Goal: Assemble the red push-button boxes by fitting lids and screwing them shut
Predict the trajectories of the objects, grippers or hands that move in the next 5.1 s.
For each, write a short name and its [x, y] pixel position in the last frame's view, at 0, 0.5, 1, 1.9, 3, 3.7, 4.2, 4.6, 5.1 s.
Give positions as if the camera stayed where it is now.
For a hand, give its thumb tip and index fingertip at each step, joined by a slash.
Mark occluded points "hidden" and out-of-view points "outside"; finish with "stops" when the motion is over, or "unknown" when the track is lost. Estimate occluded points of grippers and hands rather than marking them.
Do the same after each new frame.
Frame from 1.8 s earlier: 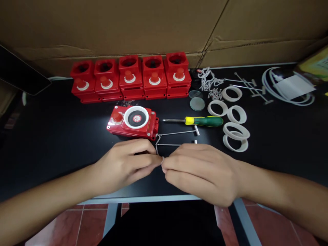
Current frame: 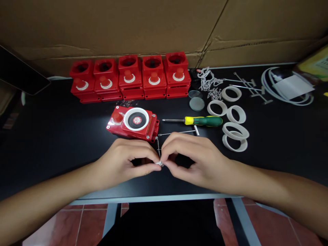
left hand: [160, 167]/[160, 168] [159, 167]/[161, 167] [158, 160]/[158, 161] [159, 159]/[158, 162] [157, 159]/[157, 161] [155, 157]/[158, 158] [154, 159]/[155, 164] [159, 160]/[157, 166] [161, 162]/[160, 165]
right hand: [165, 160]/[162, 164] [166, 158]/[164, 162] [164, 161]/[158, 158] [167, 156]/[163, 160] [160, 157]/[161, 162] [159, 156]/[165, 164] [158, 157]/[161, 162] [161, 161]/[163, 164] [156, 160]/[164, 165]

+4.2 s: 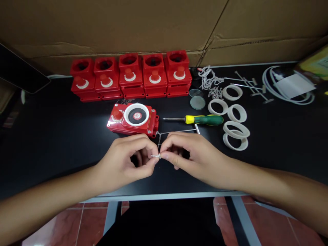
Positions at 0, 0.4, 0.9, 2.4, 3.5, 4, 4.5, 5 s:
white cord: [158, 153] [159, 153] [161, 154] [161, 157] [164, 159] [165, 160] [171, 136] [186, 126]
small metal T-shaped hammer: hidden hidden hidden [177, 141] [177, 141] [177, 141] [179, 141] [183, 137]
left hand: [155, 157]/[155, 162] [159, 159]/[158, 164] [162, 161]/[161, 164] [165, 170]/[159, 169] [162, 164]/[157, 172] [161, 162]/[158, 171] [139, 147]/[148, 154] [129, 129]/[139, 115]
right hand: [158, 156]/[162, 161] [162, 159]/[163, 163] [157, 158]/[165, 163] [169, 154]/[166, 161] [180, 152]/[179, 159] [181, 151]/[180, 158] [181, 135]/[189, 137] [207, 125]/[222, 127]

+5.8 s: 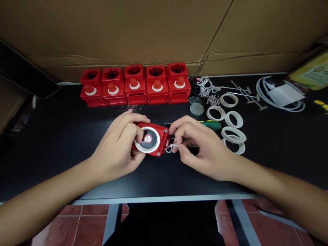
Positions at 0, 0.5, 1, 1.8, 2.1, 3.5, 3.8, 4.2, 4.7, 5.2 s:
red push-button box with white ring and labelled window: [145, 137] [143, 145] [124, 131] [84, 134] [52, 126] [60, 95] stops
white cord: [171, 148] [165, 161] [148, 169] [108, 172] [71, 162] [58, 118] stops
small metal T-shaped hammer: [183, 149] [182, 153] [166, 161] [138, 173] [100, 168] [57, 128] stops
red box lid with button and round opening: [91, 84] [91, 84] [91, 84] [91, 84] [91, 84] [91, 84] [91, 84] [91, 84] [89, 85] [89, 92]
left hand: [141, 143]/[139, 145] [138, 154]/[156, 146] [136, 142]/[143, 147] [95, 138]/[76, 122] [68, 123]/[25, 110] [74, 122]/[75, 123] [86, 86]/[88, 79] [87, 94]/[90, 90] [101, 104]/[96, 87] [99, 108]/[91, 82]
right hand: [177, 149]/[182, 150] [172, 154]/[174, 157] [173, 155]/[167, 155] [166, 190]/[156, 187] [160, 184]/[151, 180] [160, 175]/[154, 175] [169, 160]/[166, 162] [167, 159]/[167, 163] stops

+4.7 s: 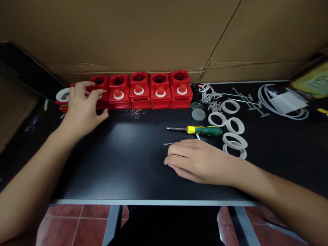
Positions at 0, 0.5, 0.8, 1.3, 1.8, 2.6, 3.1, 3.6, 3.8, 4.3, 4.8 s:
red box lid with button and round opening: [98, 90] [97, 96] [97, 110] [126, 129] [128, 132] [137, 137] [149, 132] [153, 135] [158, 161] [161, 165] [159, 163]
red box base with black switch: [102, 105] [103, 109] [104, 118] [132, 128] [133, 129] [141, 132] [150, 126] stops
white plastic ring: [217, 119] [217, 119] [217, 119] [217, 119] [217, 119] [217, 119] [217, 119] [217, 119] [217, 119] [217, 119] [229, 108]
left hand: [108, 107]/[104, 91] [105, 111]/[99, 87] [111, 124]/[96, 94] [115, 136]/[120, 110] [121, 142]/[128, 116] [137, 155]/[136, 130] [148, 148]/[145, 121] [151, 152]/[144, 123] [155, 181]/[154, 147] [154, 169]/[161, 157] [156, 170]/[161, 154]
right hand: [171, 163]/[170, 166] [171, 162]/[171, 165] [172, 159]/[172, 162] [173, 161]/[172, 164] [185, 153]/[180, 155] [192, 146]/[187, 148] [223, 117]/[216, 116] [243, 101]/[245, 107] [222, 115]/[223, 116] [212, 121]/[212, 118] [226, 113]/[230, 102]

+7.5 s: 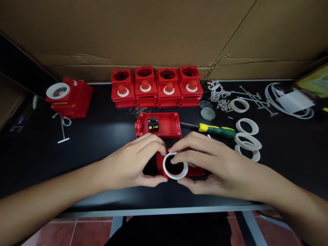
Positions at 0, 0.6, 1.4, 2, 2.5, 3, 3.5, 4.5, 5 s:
white plastic ring: [175, 165] [175, 160] [175, 159] stops
left hand: [168, 178]/[166, 161] [165, 173]/[166, 157] [167, 172]/[166, 153] [169, 170]/[166, 154] [168, 168]/[166, 152] [168, 171]/[166, 152] [168, 172]/[167, 154] [168, 170]/[169, 152] [168, 171]/[167, 151]
right hand: [179, 176]/[174, 169] [177, 173]/[172, 164] [176, 170]/[172, 158] [177, 170]/[172, 154] [171, 169]/[170, 152] [176, 170]/[170, 152] [174, 171]/[169, 152] [172, 171]/[167, 152] [178, 170]/[166, 151]

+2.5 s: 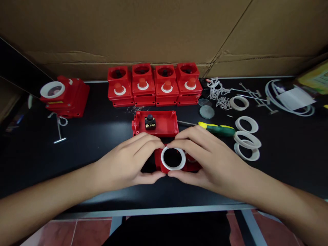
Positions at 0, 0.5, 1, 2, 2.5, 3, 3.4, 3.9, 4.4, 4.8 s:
right hand: [169, 169]/[167, 152] [174, 170]/[167, 152] [171, 171]/[166, 152] [169, 172]/[165, 152] [176, 170]/[163, 151] [185, 169]/[163, 152] [179, 167]/[165, 148] [179, 167]/[164, 148] [184, 168]/[169, 153] [171, 172]/[176, 151]

